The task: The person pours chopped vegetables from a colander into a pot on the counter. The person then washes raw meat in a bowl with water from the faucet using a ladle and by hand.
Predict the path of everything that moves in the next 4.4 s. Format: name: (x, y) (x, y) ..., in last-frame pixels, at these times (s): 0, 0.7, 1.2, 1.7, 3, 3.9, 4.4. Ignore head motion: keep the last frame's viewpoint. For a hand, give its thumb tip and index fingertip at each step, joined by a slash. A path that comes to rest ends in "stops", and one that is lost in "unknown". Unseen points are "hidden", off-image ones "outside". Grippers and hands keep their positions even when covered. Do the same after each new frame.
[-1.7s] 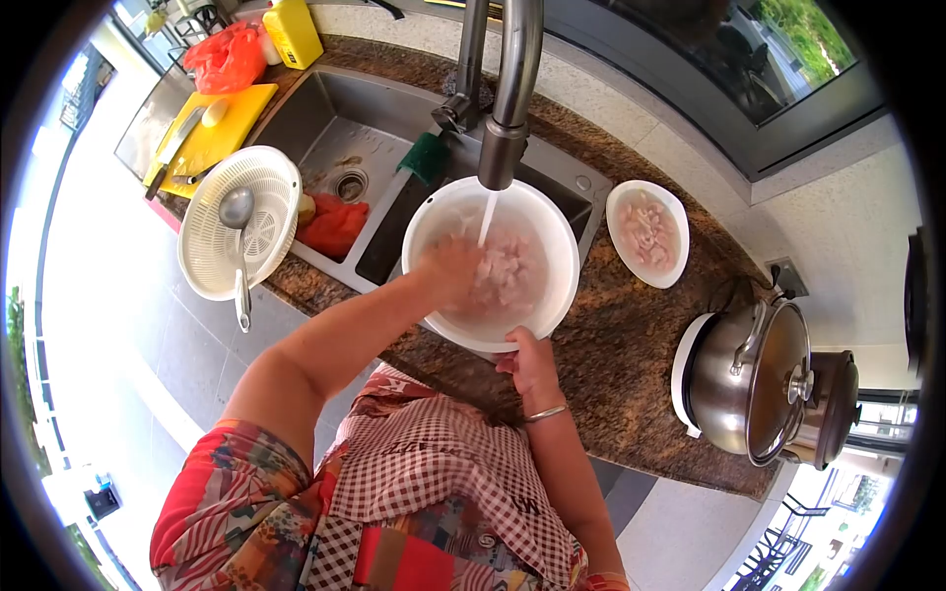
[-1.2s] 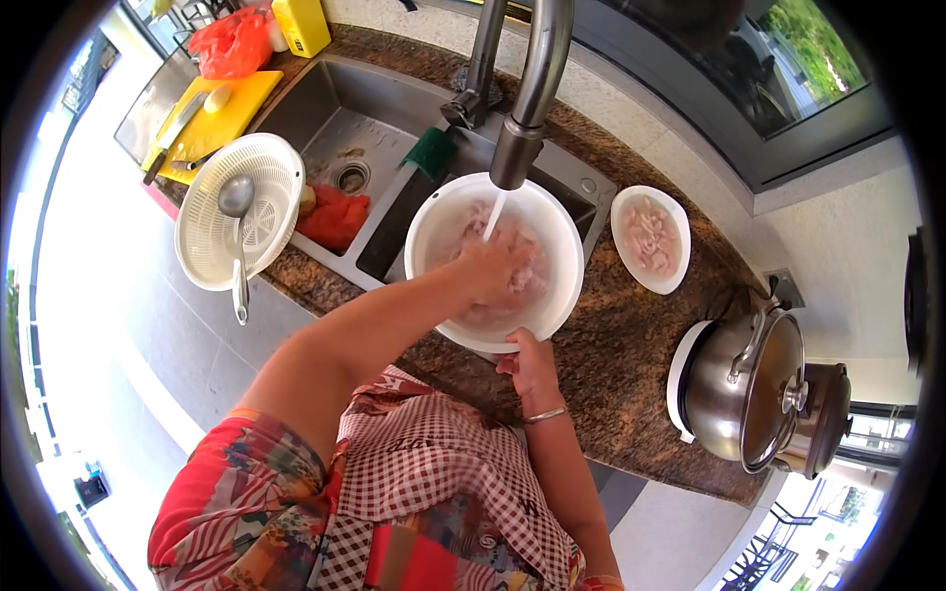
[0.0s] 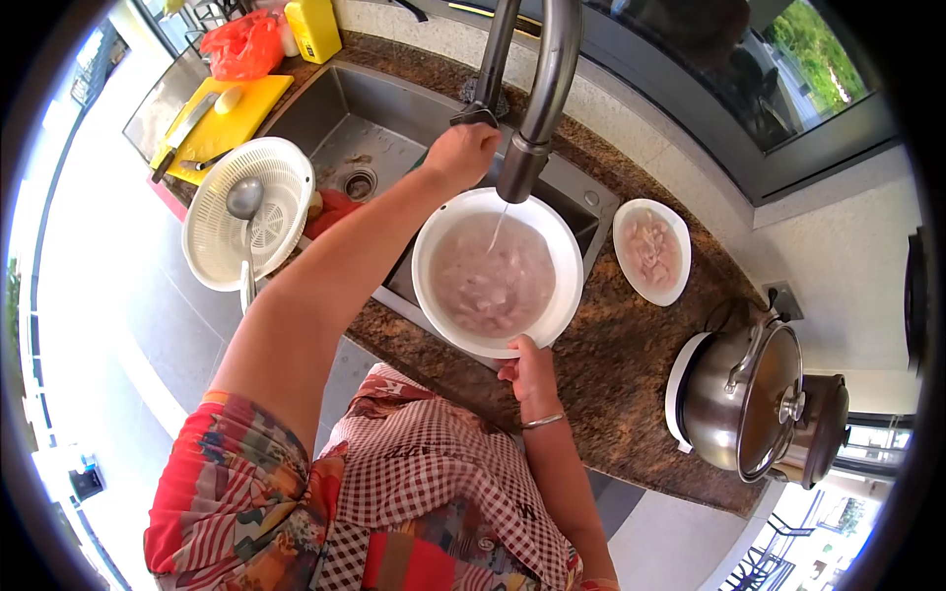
large white plastic bowl: (498, 272) (533, 303) (588, 377) (598, 386) (582, 375) stops
pile of raw meat pieces: (494, 279) (525, 309) (578, 383) (584, 379) (575, 394) stops
left hand: (494, 144)/(490, 143) (441, 290)/(449, 236) (514, 361)/(525, 304) (528, 357)/(547, 299) (593, 401)/(596, 380) (581, 406)/(588, 398) (585, 384)/(592, 359)
right hand: (513, 338)/(505, 334) (557, 387)/(549, 370) (609, 442)/(624, 428) (564, 416)/(580, 373) (635, 423)/(632, 408) stops

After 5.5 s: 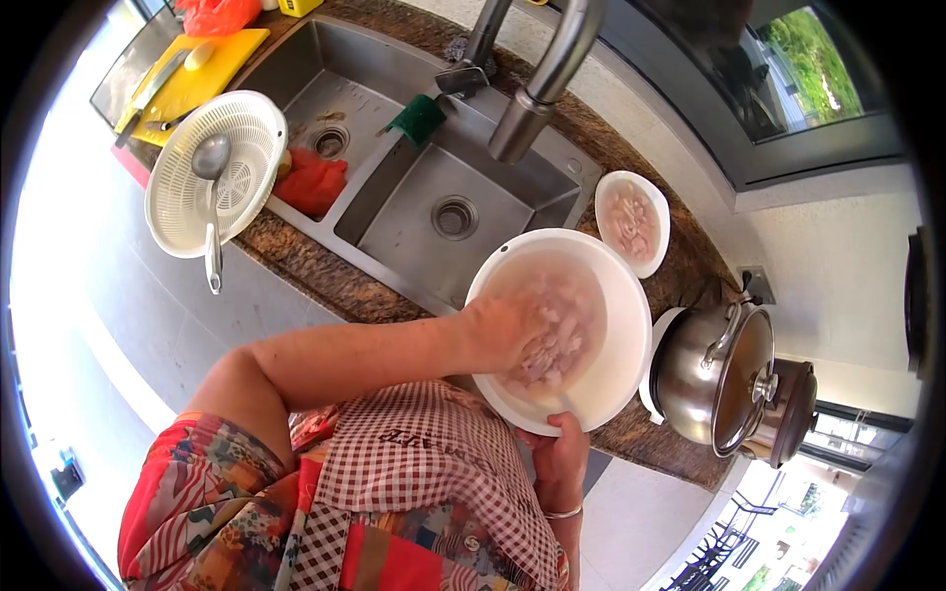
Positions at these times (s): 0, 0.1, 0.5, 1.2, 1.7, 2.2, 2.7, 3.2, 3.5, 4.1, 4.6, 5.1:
large white plastic bowl: (559, 331) (559, 327) (544, 316) (532, 302) (531, 299) (527, 293) (524, 292) (519, 280) (515, 269) (519, 238) (549, 276) (566, 298)
pile of raw meat pieces: (551, 334) (551, 333) (534, 327) (524, 311) (523, 310) (520, 303) (521, 300) (517, 294) (524, 279) (534, 244) (539, 261) (535, 287)
left hand: (534, 343)/(545, 325) (543, 314)/(557, 280) (545, 290)/(551, 255) (531, 290)/(534, 249) (533, 284)/(532, 237) (529, 284)/(528, 237) (530, 282)/(530, 233) (527, 279)/(518, 233) (527, 267)/(510, 219) (539, 238)/(511, 192) (531, 305)/(550, 251) (487, 302)/(493, 276)
right hand: (558, 413)/(545, 392) (558, 409)/(545, 389) (554, 401)/(546, 378) (556, 380)/(544, 367) (553, 379)/(548, 361) (555, 370)/(541, 366) (554, 369)/(540, 366) (561, 349)/(554, 342) (566, 329)/(559, 321) (576, 297)/(583, 261) (595, 357)/(580, 338) (587, 382)/(574, 370)

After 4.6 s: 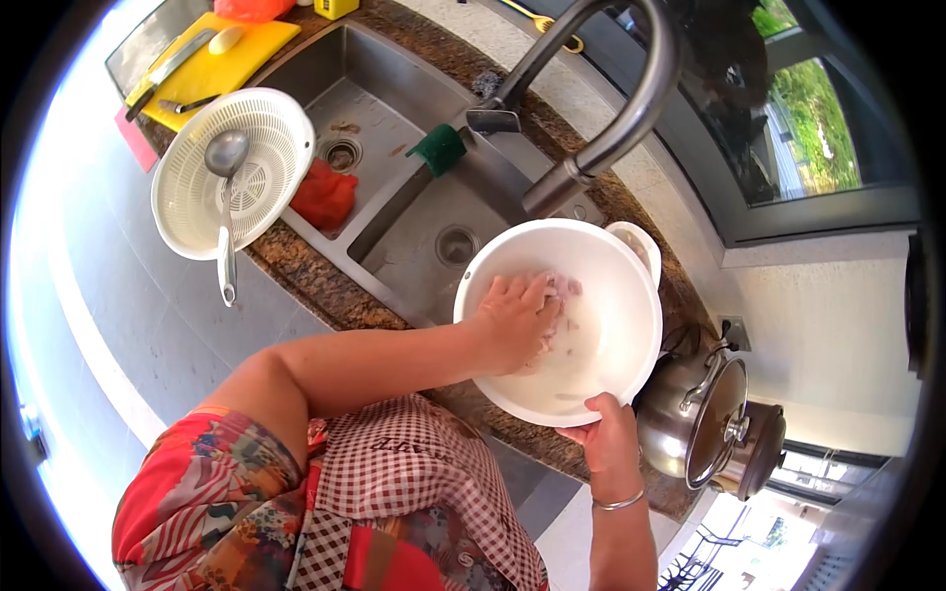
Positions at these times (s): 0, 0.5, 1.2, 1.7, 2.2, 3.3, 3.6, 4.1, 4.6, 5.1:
large white plastic bowl: (557, 322) (570, 342) (558, 359) (553, 327) (543, 308) (571, 402) (571, 431) stops
pile of raw meat pieces: (547, 306) (542, 330) (534, 343) (550, 306) (553, 289) (544, 375) (555, 401) stops
left hand: (535, 346)/(558, 297) (496, 340)/(501, 315) (500, 333)/(503, 269) (543, 353)/(556, 286) (546, 334)/(549, 266) (500, 241)/(511, 231) (393, 234)/(399, 231) (403, 282)/(399, 279) (457, 336)/(457, 333) (555, 297)/(564, 291)
right hand: (594, 398)/(579, 379) (584, 419)/(570, 407) (574, 434)/(565, 413) (577, 408)/(576, 382) (577, 385)/(606, 339) (579, 475)/(574, 452) (561, 492)/(558, 470) (560, 491)/(557, 467) (565, 487)/(556, 469) (538, 490)/(520, 472)

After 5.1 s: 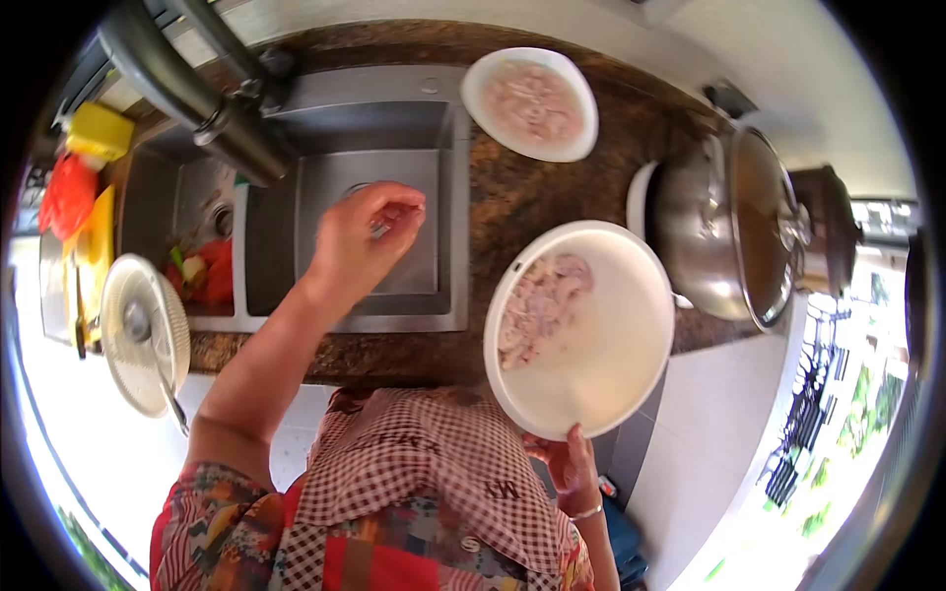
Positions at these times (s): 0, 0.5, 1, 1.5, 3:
large white plastic bowl: (579, 329) (582, 337) (623, 397) (697, 421) (582, 312)
pile of raw meat pieces: (541, 307) (543, 316) (592, 388) (679, 408) (535, 315)
left hand: (412, 215)/(418, 201) (402, 321)/(405, 304) (453, 342)/(454, 328) (620, 398)/(611, 389) (151, 437)/(160, 431)
right hand: (573, 425)/(551, 405) (547, 412)/(524, 392) (611, 474)/(604, 447) (672, 477)/(667, 459) (591, 393)/(584, 375)

